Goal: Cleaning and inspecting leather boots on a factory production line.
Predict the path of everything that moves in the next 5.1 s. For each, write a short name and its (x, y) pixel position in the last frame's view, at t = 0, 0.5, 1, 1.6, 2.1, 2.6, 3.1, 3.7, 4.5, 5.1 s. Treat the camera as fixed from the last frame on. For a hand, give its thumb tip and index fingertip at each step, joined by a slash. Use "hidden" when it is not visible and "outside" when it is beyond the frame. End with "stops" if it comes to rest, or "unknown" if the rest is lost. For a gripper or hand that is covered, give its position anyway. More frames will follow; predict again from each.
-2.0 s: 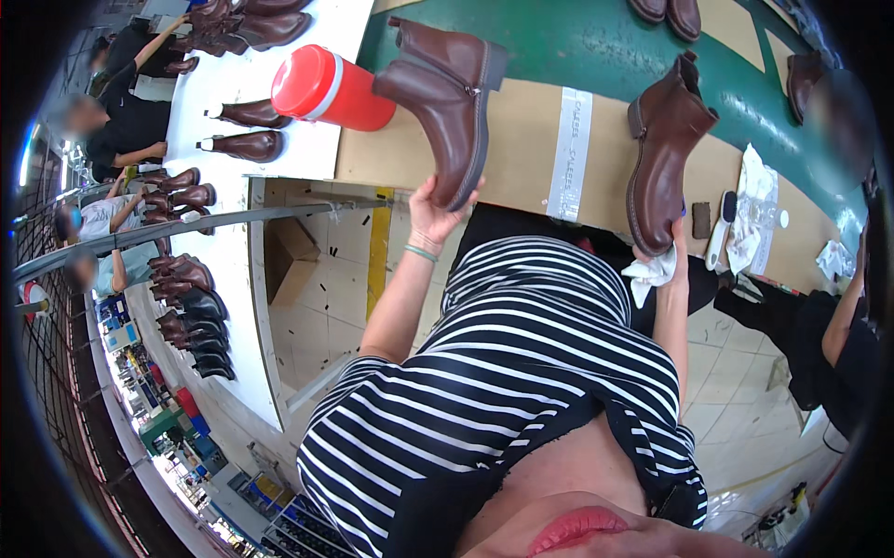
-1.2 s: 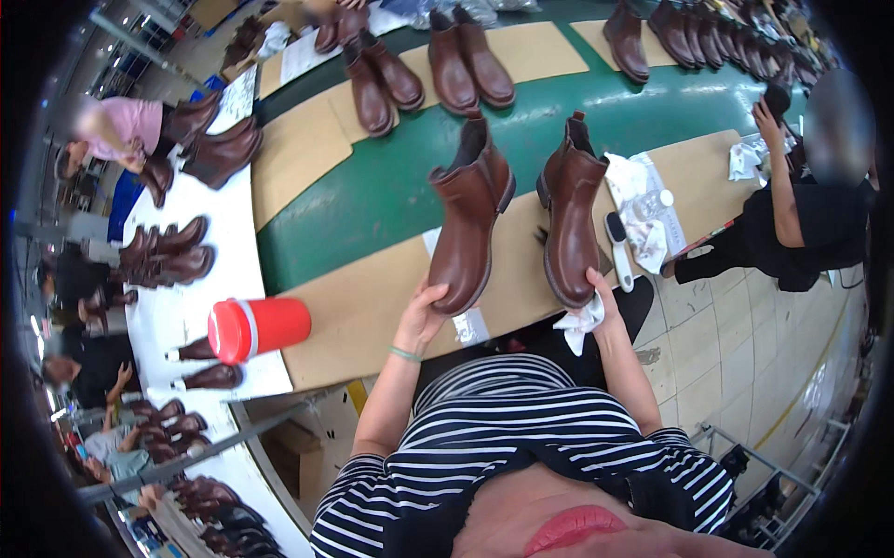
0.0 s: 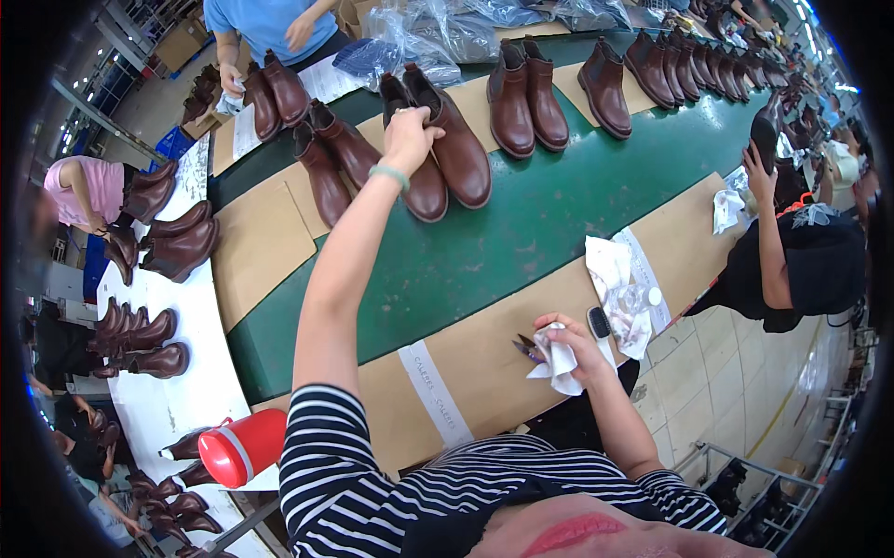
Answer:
brown leather ankle boot: (418, 167) (412, 400) (419, 435) (419, 435) (419, 435) (419, 427) (424, 422) (427, 399) (353, 420) (358, 435)
brown leather ankle boot: (455, 144) (462, 393) (448, 429) (448, 429) (448, 429) (448, 429) (448, 429) (448, 429) (473, 397) (468, 383)
white cloth: (556, 359) (556, 381) (473, 346) (439, 335) (423, 343) (401, 359) (385, 364) (571, 417) (554, 442) (585, 426)
left hand: (441, 136)/(425, 129) (457, 395)/(440, 397) (398, 348)/(376, 325) (401, 334)/(397, 328) (401, 333)/(396, 329) (379, 360)/(376, 353) (371, 355)/(370, 348) (415, 445)/(404, 423) (383, 467)/(356, 467) (374, 473)/(334, 463)
right hand: (550, 336)/(538, 325) (544, 363)/(539, 345) (445, 324)/(447, 314) (407, 318)/(411, 314) (402, 330)/(408, 321) (379, 353)/(384, 340) (374, 360)/(375, 343) (553, 403)/(543, 389) (520, 429)/(527, 404) (571, 404)/(570, 393)

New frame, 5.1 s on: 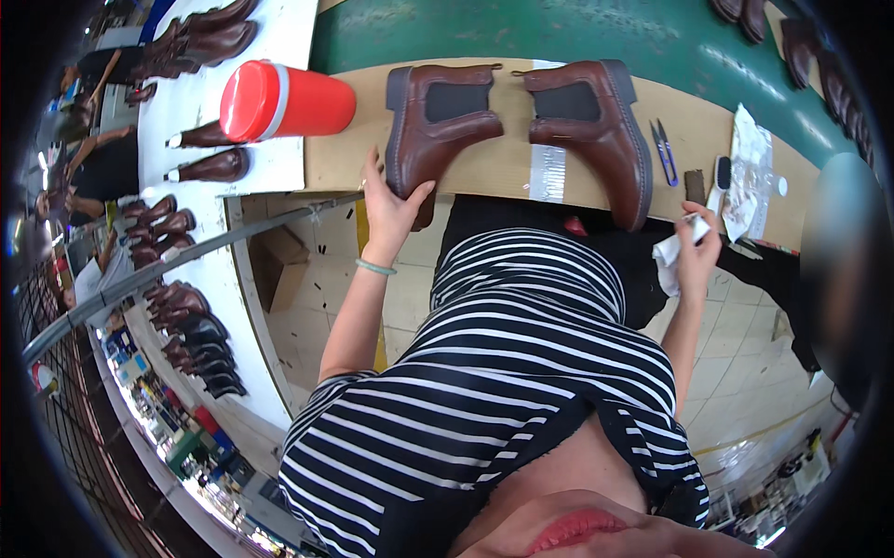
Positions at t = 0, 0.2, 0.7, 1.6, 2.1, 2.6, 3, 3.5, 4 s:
brown leather ankle boot: (433, 128) (435, 134) (437, 134) (435, 127) (447, 100) (482, 91) (530, 120) (526, 103) (503, 86)
brown leather ankle boot: (598, 128) (598, 128) (598, 128) (597, 124) (624, 120) (579, 117) (612, 144) (655, 149) (640, 114)
white cloth: (676, 254) (633, 224) (478, 158) (655, 209) (637, 220) (620, 202) (625, 191) (621, 224) hidden
left hand: (426, 180)/(385, 149) (410, 143)/(403, 111) (418, 106)/(395, 78) (435, 182)/(393, 139) (441, 148)/(434, 101) (497, 125)/(506, 87) (502, 140)/(530, 91) (510, 171)/(543, 117) (513, 122)/(540, 105)
right hand: (677, 219)/(682, 207) (630, 198)/(625, 184) (475, 135)/(479, 127) (624, 184)/(641, 149) (625, 195)/(622, 151) (601, 183)/(599, 148) (611, 175)/(606, 136) (614, 185)/(613, 145) (581, 177)/(576, 135)

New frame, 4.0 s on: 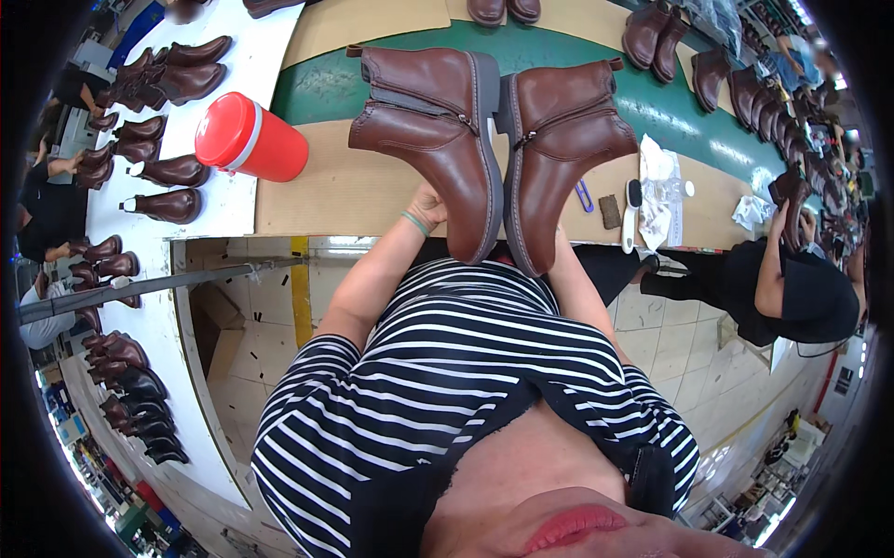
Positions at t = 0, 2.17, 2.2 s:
brown leather ankle boot: (440, 139) (502, 111) (506, 108)
left hand: (449, 168)/(471, 153) (493, 143)/(490, 112) (497, 140)/(494, 110)
right hand: (509, 210)/(502, 177) (569, 172)/(561, 159) (572, 169)/(564, 156)

